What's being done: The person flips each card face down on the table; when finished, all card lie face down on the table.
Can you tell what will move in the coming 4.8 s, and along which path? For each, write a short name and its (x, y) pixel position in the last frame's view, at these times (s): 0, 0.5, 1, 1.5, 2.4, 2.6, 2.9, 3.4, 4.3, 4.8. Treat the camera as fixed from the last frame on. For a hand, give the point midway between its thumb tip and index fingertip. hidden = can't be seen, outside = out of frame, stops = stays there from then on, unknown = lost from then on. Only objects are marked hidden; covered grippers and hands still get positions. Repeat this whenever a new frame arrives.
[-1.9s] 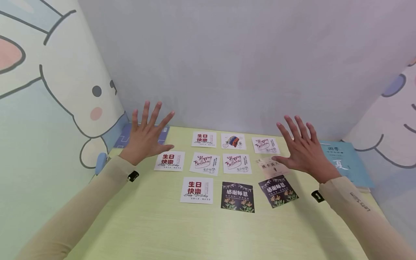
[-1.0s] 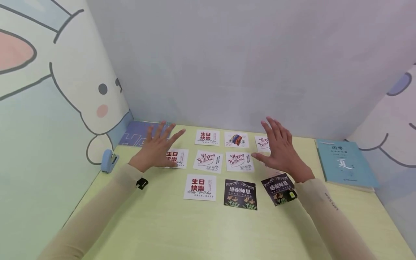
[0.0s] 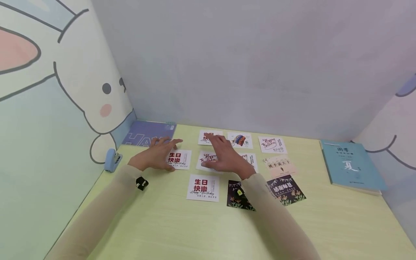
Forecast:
white card with red Chinese birthday greeting: (177, 160) (180, 156) (181, 154) (183, 152) (183, 151) (182, 150) (179, 152) (178, 160) (186, 164) (186, 164)
left hand: (177, 156) (185, 157) (187, 157) (187, 155) (180, 152) (179, 153) (173, 157) (174, 164) (199, 147) (211, 138)
right hand: (203, 149) (199, 151) (200, 152) (200, 152) (191, 154) (190, 155) (190, 156) (189, 159) (217, 139) (219, 138)

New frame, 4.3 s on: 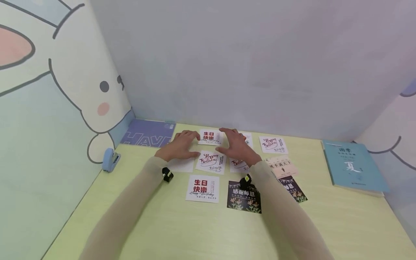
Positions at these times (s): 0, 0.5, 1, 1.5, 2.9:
left hand: (199, 147) (211, 138) (213, 137) (220, 134) (210, 136)
right hand: (217, 139) (219, 137) (219, 136) (224, 129) (224, 137)

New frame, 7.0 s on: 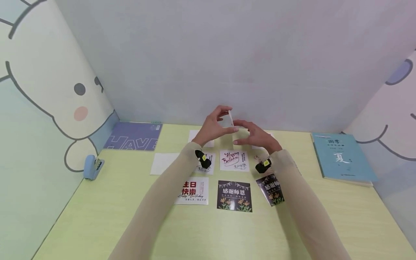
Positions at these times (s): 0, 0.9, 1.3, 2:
white birthday card with colorful picture: (231, 121) (235, 138) (232, 136) (232, 136)
left hand: (235, 118) (229, 141) (232, 140) (259, 140)
right hand: (234, 132) (243, 137) (258, 137) (272, 139)

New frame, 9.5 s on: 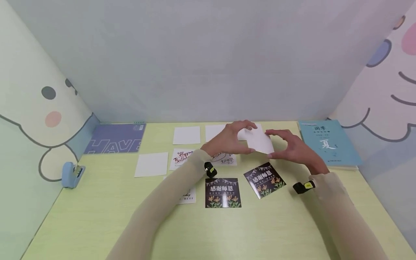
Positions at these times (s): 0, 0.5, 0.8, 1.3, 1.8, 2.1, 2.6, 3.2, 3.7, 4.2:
pale pink greeting card: (257, 140) (254, 149) (253, 150) (251, 154) stops
dark floral thank-you card: (265, 180) (265, 180) (265, 180) (265, 180) (270, 179) (271, 178) (268, 170) (269, 162) (270, 163) (262, 177)
left hand: (257, 140) (253, 147) (252, 149) (257, 155) (269, 183) (267, 181) (269, 173) (282, 166) (278, 164) (262, 178)
right hand: (269, 145) (265, 150) (264, 149) (267, 149) (273, 155) (273, 164) (274, 169) (281, 164) (272, 175) (274, 185)

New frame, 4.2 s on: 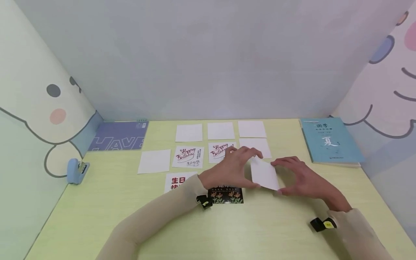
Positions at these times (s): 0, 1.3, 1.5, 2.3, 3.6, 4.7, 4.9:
dark floral thank-you card: (265, 174) (260, 182) stops
left hand: (264, 175) (226, 161) (217, 155) (220, 154) (233, 149) (223, 151) (223, 153)
right hand: (276, 181) (258, 162) (250, 157) (237, 154) (238, 144) (236, 149) (235, 150)

